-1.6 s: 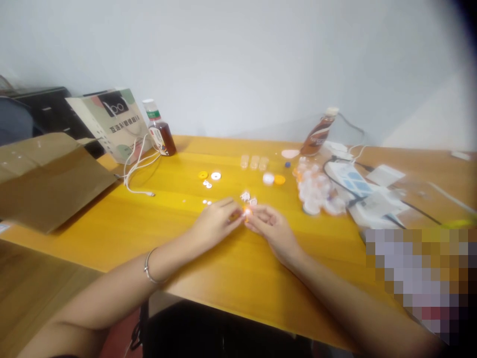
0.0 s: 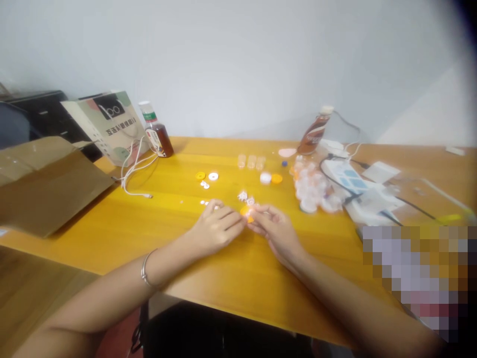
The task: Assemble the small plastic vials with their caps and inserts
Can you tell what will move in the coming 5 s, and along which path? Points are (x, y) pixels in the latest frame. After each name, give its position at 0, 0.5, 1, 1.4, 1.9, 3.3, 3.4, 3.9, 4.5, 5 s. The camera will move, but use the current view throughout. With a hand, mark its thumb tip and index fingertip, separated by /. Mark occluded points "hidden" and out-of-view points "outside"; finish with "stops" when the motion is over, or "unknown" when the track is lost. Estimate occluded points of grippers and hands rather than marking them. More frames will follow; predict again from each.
orange round base: (248, 214) (248, 216) (248, 214) (248, 214) (247, 213) (245, 220) (245, 219) (244, 222) hidden hidden
white round housing: (220, 224) (220, 224) (220, 224) (220, 224) (220, 224) (238, 220) (237, 220) (239, 225) (233, 224) (234, 224)
left hand: (238, 223)/(246, 223) (237, 224)/(239, 228) (237, 225)/(237, 228) (238, 223)/(236, 227) (222, 232)/(229, 217) (233, 224)/(244, 219) (233, 224)/(244, 219) (232, 226)/(241, 225) (235, 235)/(239, 226) (245, 234)/(244, 216)
right hand: (251, 211)/(256, 213) (251, 214)/(254, 214) (246, 217)/(248, 210) (245, 217)/(246, 210) (244, 217)/(246, 207) (240, 228)/(240, 214) (240, 228)/(240, 216) (240, 231)/(238, 222) (237, 228)/(245, 220) (265, 204)/(273, 207)

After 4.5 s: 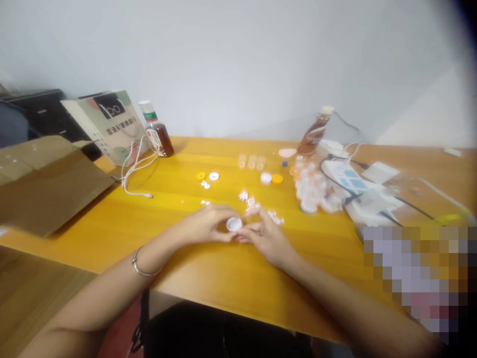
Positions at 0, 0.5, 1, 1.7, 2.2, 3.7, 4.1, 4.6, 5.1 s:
white lattice insert: hidden (274, 216) (264, 213) (259, 207) (249, 208) (246, 209) stops
left hand: (236, 235)/(240, 226) (246, 234)/(245, 216) (250, 226)/(254, 216) (231, 204)/(238, 199) (238, 212)/(247, 207) (244, 213)/(245, 206) (243, 211)/(245, 204) (244, 212)/(244, 205) (244, 210)/(246, 201)
right hand: (239, 228)/(247, 220) (266, 204)/(274, 207) (258, 213)/(260, 213) (259, 201)/(260, 207) (254, 209)/(254, 211) (251, 214)/(249, 213) (251, 214)/(249, 215) (250, 214)/(250, 215) (247, 217)/(248, 218)

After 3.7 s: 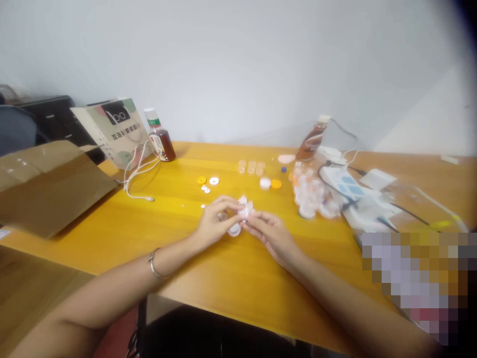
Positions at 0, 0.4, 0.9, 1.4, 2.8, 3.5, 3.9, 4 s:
small white plastic insert: hidden hidden hidden (241, 212) (223, 216) (225, 218) (230, 211) (231, 209)
left hand: (242, 217)/(244, 210) (242, 216)/(243, 209) (243, 216)/(243, 210) (243, 214)/(245, 205) (222, 209)/(225, 209) (225, 215)/(227, 218) (229, 211)/(234, 210) (231, 213)/(234, 209)
right hand: (249, 218)/(248, 217) (249, 218)/(248, 219) (249, 219)/(248, 219) (245, 221)/(246, 222) (251, 218)/(260, 216) (250, 215)/(250, 216) stops

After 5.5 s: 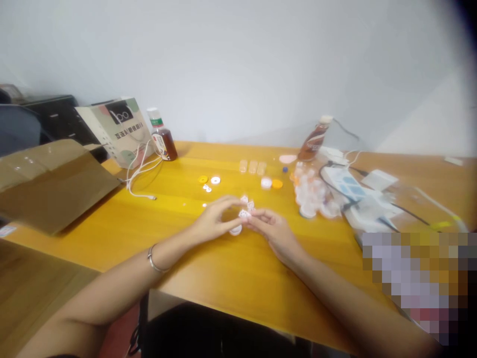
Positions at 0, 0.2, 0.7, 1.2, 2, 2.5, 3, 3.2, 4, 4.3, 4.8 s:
white round housing: (236, 230) (236, 230) (236, 230) (236, 227) (238, 229) (243, 221) (243, 222) (243, 222) (245, 219) stops
white lattice insert: (245, 216) (244, 215) (234, 217) (236, 222) (237, 224) (242, 219) (242, 220) (242, 220) (244, 216) hidden hidden
clear plastic vial: (244, 166) (244, 166) (244, 166) (244, 166) (244, 166) (244, 166) (240, 174) (239, 178) (232, 194) (238, 211) (241, 212)
clear plastic vial: (262, 168) (262, 168) (262, 168) (262, 168) (262, 168) (262, 168) (263, 168) (254, 175) (246, 183) stops
left hand: (244, 222)/(248, 208) (245, 218)/(245, 215) (235, 219)/(241, 217) (237, 224)/(240, 222) (238, 226)/(239, 225) (240, 190)/(241, 175) (262, 169)/(264, 163) (248, 175)/(254, 170) (236, 199)/(234, 191) (244, 220)/(249, 202) (243, 217)/(244, 210)
right hand: (249, 218)/(250, 215) (249, 217)/(250, 217) (239, 231)/(242, 217) (238, 234)/(237, 225) (236, 234)/(236, 225) (238, 229)/(239, 218) (241, 229)/(240, 219) (240, 229)/(240, 219) (242, 226)/(242, 216) stops

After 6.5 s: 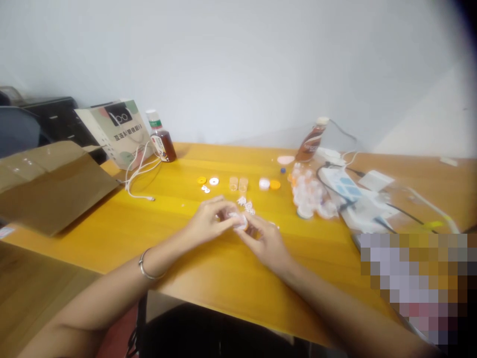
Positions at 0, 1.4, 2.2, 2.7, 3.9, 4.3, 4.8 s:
clear plastic vial: (236, 216) (240, 213) (239, 213) (239, 213) (237, 216) (242, 210) (245, 206)
left hand: (241, 220)/(236, 217) (238, 212)/(246, 201) (236, 208)/(242, 192) (233, 203)/(241, 188) (239, 212)/(243, 213) (243, 221)/(248, 217) (244, 217)/(247, 214)
right hand: (238, 230)/(236, 228) (238, 223)/(234, 220) (239, 225)/(235, 222) (239, 224)/(236, 222) (242, 224)/(242, 234) (246, 220)/(241, 229) (252, 217)/(240, 221)

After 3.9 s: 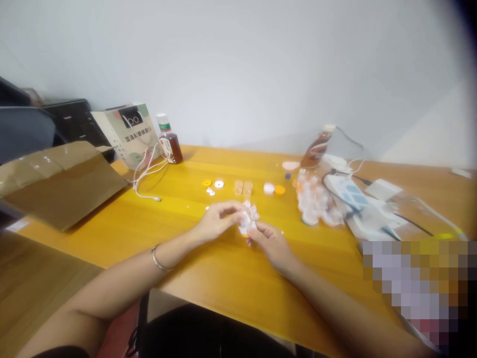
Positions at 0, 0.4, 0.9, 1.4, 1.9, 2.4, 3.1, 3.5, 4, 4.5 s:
white round housing: (247, 226) (251, 221) (254, 219) (255, 222) (251, 217) (249, 212) (291, 178) stops
clear plastic vial: (244, 219) (249, 213) (253, 209) (250, 213) (249, 210) (249, 208) (291, 173) stops
left hand: (244, 215)/(248, 217) (248, 225)/(253, 221) (249, 220)/(252, 218) (253, 224)/(256, 222) (252, 223)/(253, 224) (248, 219)/(251, 206) (290, 181)/(286, 180) (284, 178)/(280, 173) (206, 189)/(210, 185) (211, 193)/(212, 194)
right hand: (247, 227)/(247, 238) (251, 224)/(246, 233) (257, 221)/(245, 224) (260, 213)/(245, 228) (256, 222)/(245, 223) (250, 220)/(247, 208) (241, 237)/(235, 242) (240, 238)/(236, 244) (241, 233)/(239, 241) (244, 230)/(242, 240)

